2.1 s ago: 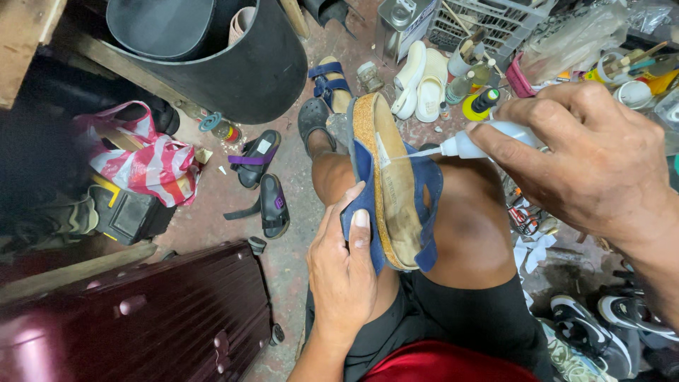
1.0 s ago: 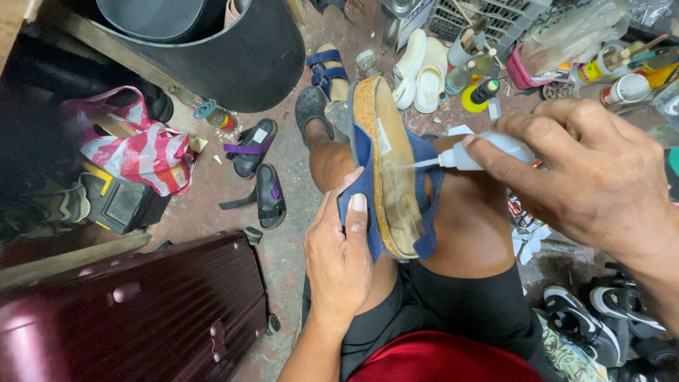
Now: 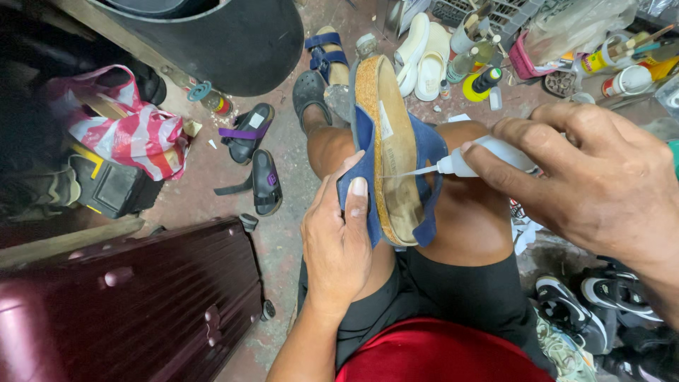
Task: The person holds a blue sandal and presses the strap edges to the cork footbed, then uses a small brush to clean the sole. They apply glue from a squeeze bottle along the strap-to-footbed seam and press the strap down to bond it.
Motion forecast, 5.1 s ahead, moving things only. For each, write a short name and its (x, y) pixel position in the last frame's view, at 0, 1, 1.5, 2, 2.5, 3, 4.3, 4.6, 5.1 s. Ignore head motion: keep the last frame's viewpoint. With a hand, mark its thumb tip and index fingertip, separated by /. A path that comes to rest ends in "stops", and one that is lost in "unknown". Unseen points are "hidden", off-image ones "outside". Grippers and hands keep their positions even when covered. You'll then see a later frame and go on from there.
small white glue squeeze bottle: (486, 158) (483, 170) (484, 169) (482, 180) (476, 180) (471, 172) (473, 143) (480, 124) (480, 105)
left hand: (354, 180)/(360, 156) (352, 183)/(357, 157) (357, 181)/(359, 155) (357, 179)/(360, 153) (357, 177)/(360, 151) (352, 182)/(355, 155) (348, 184)/(354, 158) (351, 182)/(355, 155) (344, 190)/(352, 163)
right hand: (505, 176)/(474, 143) (508, 203)/(459, 161) (524, 213)/(462, 163) (519, 219)/(453, 174) (516, 215)/(448, 176) (505, 197)/(451, 169) (502, 163)/(448, 134) (507, 149)/(454, 116) (501, 125)/(468, 95)

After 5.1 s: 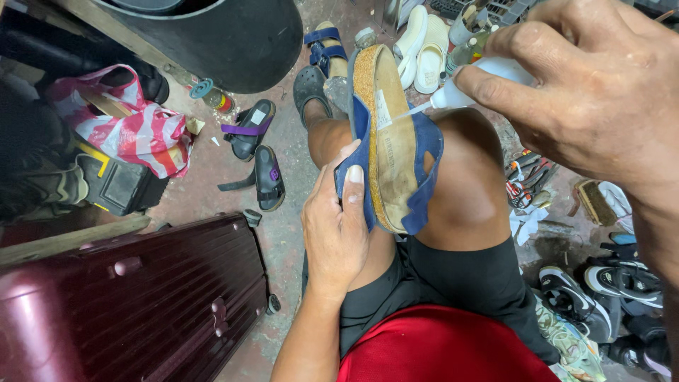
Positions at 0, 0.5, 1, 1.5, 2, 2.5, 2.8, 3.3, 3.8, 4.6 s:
blue two-strap sandal with cork footbed: (388, 144) (372, 155) (357, 101) (393, 96) (424, 86) (478, 176) (438, 189) (425, 181) (437, 173) (373, 144)
small white glue squeeze bottle: (483, 83) (500, 85) (512, 119) (509, 115) (503, 121) stops
left hand: (351, 170)/(358, 146) (323, 184)/(333, 173) (285, 112)/(306, 117) (326, 96)/(338, 106) (349, 92)/(366, 96) (396, 165)/(416, 142) (410, 197)/(391, 154) (404, 169)/(388, 162) (416, 169)/(395, 175) (276, 161)/(298, 122)
right hand: (504, 101)/(471, 71) (517, 94)/(523, 62) (510, 116)/(515, 113) (503, 103)/(520, 104) (508, 99)/(493, 110) (496, 116)/(484, 76) (442, 153)/(445, 122) (422, 148)/(432, 122) (432, 141)/(439, 124) (505, 184)/(481, 126)

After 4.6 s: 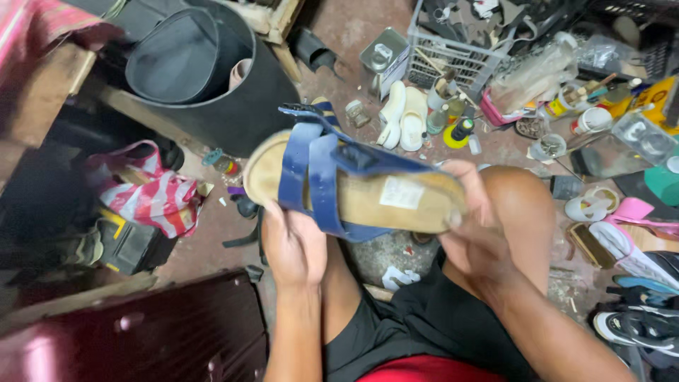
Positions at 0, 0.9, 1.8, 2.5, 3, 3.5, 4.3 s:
blue two-strap sandal with cork footbed: (350, 186) (353, 200) (365, 233) (363, 243) (368, 246) (373, 239) (360, 235)
left hand: (270, 204)/(289, 173) (297, 168)/(330, 159) (317, 185)/(344, 172) (317, 200)/(350, 189) (324, 201)/(355, 195) (326, 197)/(349, 184) (314, 189)/(346, 184)
right hand: (457, 209)/(437, 167) (403, 222)/(374, 205) (390, 231)/(375, 210) (405, 245)/(375, 223) (408, 248)/(375, 219) (411, 232)/(391, 238) (389, 237)/(387, 220)

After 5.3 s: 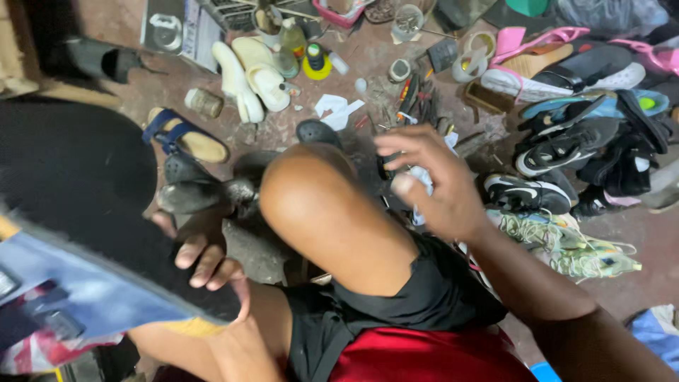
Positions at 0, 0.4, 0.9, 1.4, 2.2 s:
blue two-strap sandal with cork footbed: (90, 281) (135, 238) (124, 229) (178, 232) (243, 241)
left hand: (154, 256)/(164, 222) (165, 236)/(182, 200) (183, 236)/(198, 188) (223, 239)/(223, 216) (266, 257)/(270, 241)
right hand: (387, 184)/(380, 147) (398, 174)/(405, 179) (385, 223)/(395, 220) (396, 192)/(399, 178) (370, 298)/(363, 289)

